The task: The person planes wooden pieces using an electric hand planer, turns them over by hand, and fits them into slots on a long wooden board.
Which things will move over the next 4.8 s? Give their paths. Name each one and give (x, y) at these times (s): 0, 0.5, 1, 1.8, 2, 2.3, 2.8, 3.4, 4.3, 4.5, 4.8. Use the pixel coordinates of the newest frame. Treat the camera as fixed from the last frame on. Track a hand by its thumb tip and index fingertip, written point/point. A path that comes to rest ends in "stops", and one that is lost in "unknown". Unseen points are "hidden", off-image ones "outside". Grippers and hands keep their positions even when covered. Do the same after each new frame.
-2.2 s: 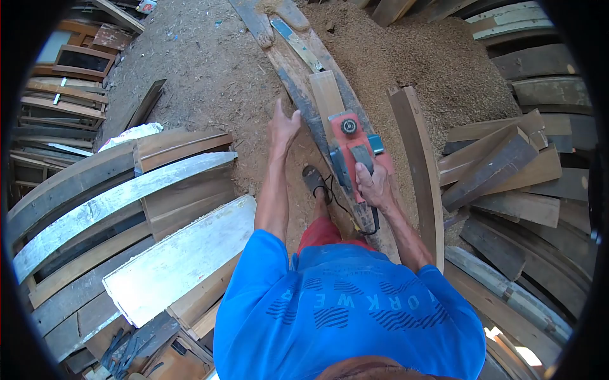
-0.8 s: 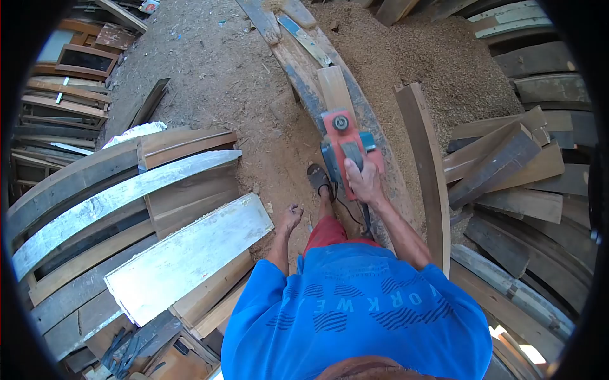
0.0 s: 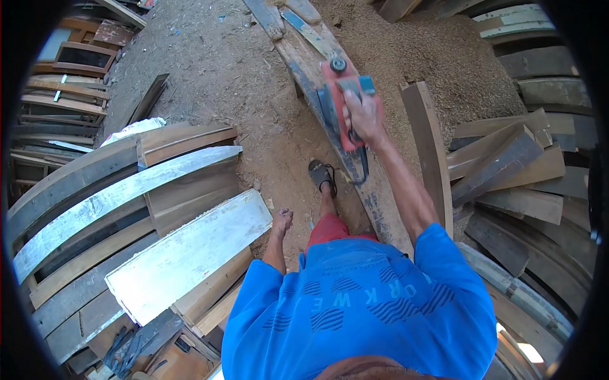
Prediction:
red electric hand planer: (346, 100) (350, 130) (334, 69) (354, 110) (347, 80) (353, 84) (397, 179) (388, 184) (387, 183) (387, 183) (393, 196)
short wooden plank: (351, 86) (351, 86) (351, 86) (351, 86) (351, 86) (351, 86) (374, 120) (370, 235) outside outside outside
left hand: (293, 210)/(292, 211) (307, 203)/(304, 201) (295, 204)/(294, 204) (308, 202)/(305, 200) (302, 201)/(300, 200) (298, 185)/(287, 179) (362, 129)/(326, 109) (305, 141)/(326, 140) (327, 167)/(317, 156) (334, 171)/(326, 159) (380, 193)/(383, 185)
right hand: (347, 91)/(345, 103) (349, 131)/(349, 134) (328, 53)/(331, 73) (355, 103)/(355, 116) (344, 65)/(345, 82) (361, 76)/(356, 86) (404, 193)/(401, 193) (395, 202)/(394, 212) (394, 201)/(392, 210) (393, 202)/(390, 208) (430, 230)/(430, 204)

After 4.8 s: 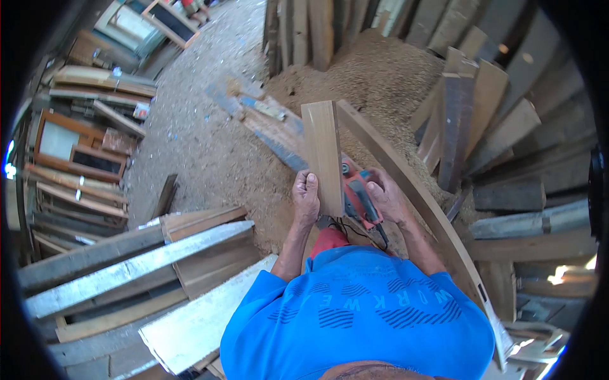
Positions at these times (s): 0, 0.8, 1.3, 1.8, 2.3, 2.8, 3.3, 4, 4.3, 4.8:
red electric hand planer: (358, 193) (368, 202) stops
short wooden plank: (323, 157) (395, 271) (434, 312) (498, 330) (496, 305) (496, 302) (495, 299) (497, 304) stops
left hand: (313, 176)/(318, 173) (379, 253)/(383, 236) (417, 283)/(425, 273) (468, 295)/(479, 284) (468, 278)/(477, 270) (468, 278)/(477, 271) (468, 277)/(477, 272) (477, 289)/(482, 283) stops
right hand: (369, 185)/(368, 171) (392, 252)/(390, 235) (416, 298)/(431, 284) (488, 316)/(494, 312) (485, 300)/(489, 293) (485, 300)/(489, 294) (484, 298)/(488, 292) (491, 308)/(493, 304) stops

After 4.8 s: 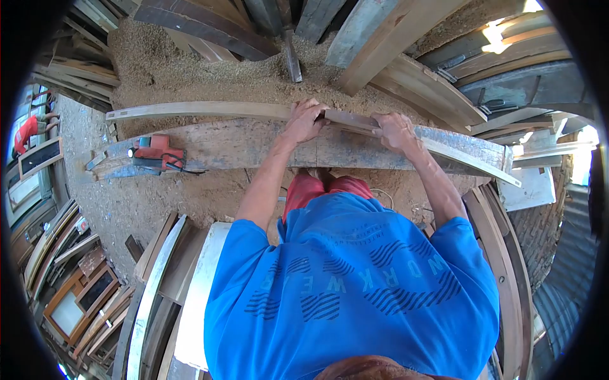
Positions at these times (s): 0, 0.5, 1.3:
left hand: (326, 124)/(328, 111) (312, 124)/(314, 106) (302, 121)/(305, 108)
right hand: (375, 132)/(376, 122) (390, 125)/(388, 105) (382, 136)/(385, 125)

